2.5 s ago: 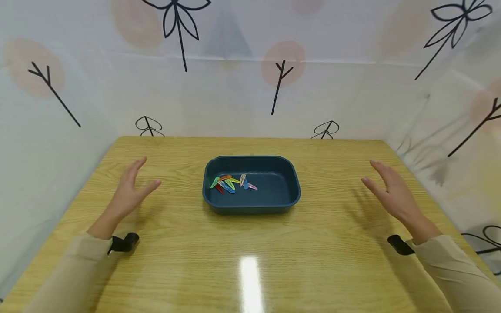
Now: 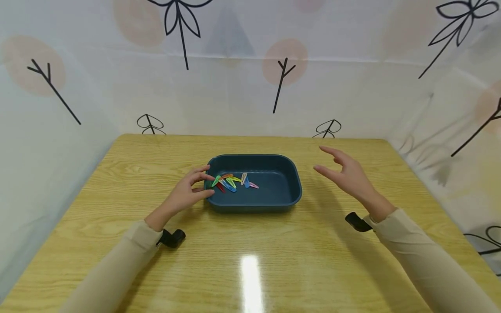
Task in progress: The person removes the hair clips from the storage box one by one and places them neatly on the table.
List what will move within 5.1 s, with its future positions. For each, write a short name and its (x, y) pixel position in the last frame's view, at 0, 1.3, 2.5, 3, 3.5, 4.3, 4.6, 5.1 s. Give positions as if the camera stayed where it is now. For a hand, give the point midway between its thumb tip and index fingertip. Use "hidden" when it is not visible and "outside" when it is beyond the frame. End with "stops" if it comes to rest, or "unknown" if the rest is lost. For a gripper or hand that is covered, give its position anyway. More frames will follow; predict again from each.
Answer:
right hand: (325, 156) (294, 144) (261, 155) (254, 170) (253, 177) (245, 184) (243, 182) (242, 180)

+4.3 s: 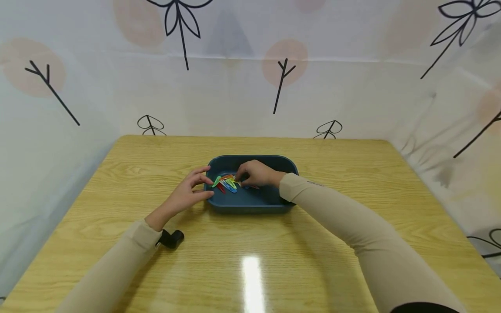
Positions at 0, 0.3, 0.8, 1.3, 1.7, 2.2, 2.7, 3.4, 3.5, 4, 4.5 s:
cream hair clip: (239, 183) (235, 182) (235, 181) (234, 180) (234, 170) (235, 165) (253, 163) (283, 163) (286, 163) (300, 163) (311, 166)
right hand: (244, 184) (242, 182) (241, 180) (242, 178) (241, 169) (241, 165) (260, 163) (290, 163) (293, 163) (308, 163) (319, 165)

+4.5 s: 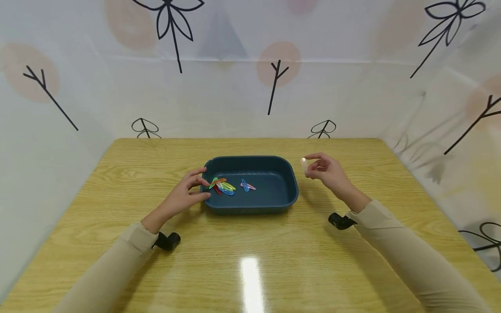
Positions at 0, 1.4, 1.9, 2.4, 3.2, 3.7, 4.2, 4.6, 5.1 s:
cream hair clip: (305, 165) (310, 177) stops
right hand: (313, 165) (319, 175) (318, 176) (325, 171) (318, 156) (309, 151) (293, 150) (280, 151) (264, 157)

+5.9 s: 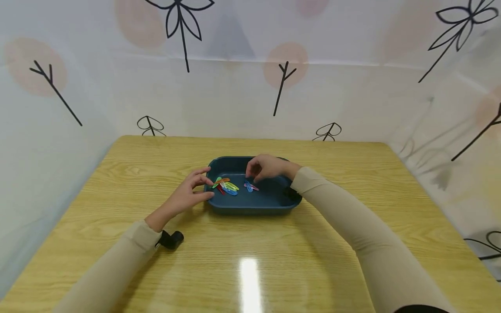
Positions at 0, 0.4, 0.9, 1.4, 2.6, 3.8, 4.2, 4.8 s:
blue hair clip: (249, 187) (249, 187) (245, 186) (245, 186) (246, 180) (270, 160) (285, 161) (308, 164)
right hand: (258, 180) (254, 187) (253, 187) (252, 185) (252, 181) (276, 160) (291, 159) (314, 160)

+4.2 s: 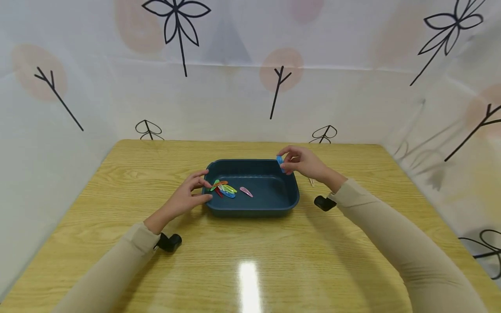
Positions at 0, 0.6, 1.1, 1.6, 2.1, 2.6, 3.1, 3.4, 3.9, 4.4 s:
blue hair clip: (281, 163) (303, 165) (314, 171) (320, 179) stops
right hand: (287, 161) (310, 162) (321, 168) (328, 176) (325, 178) (325, 179) (329, 169) (327, 163) (316, 160) (298, 158)

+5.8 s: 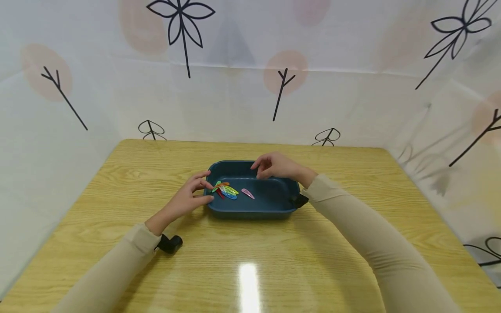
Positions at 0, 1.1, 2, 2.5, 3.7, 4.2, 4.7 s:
pink hair clip: (248, 193) (248, 191) (248, 185) (251, 174) (288, 170) (303, 169) (313, 174)
right hand: (262, 173) (255, 191) (255, 185) (258, 174) (294, 169) (309, 167) (321, 172)

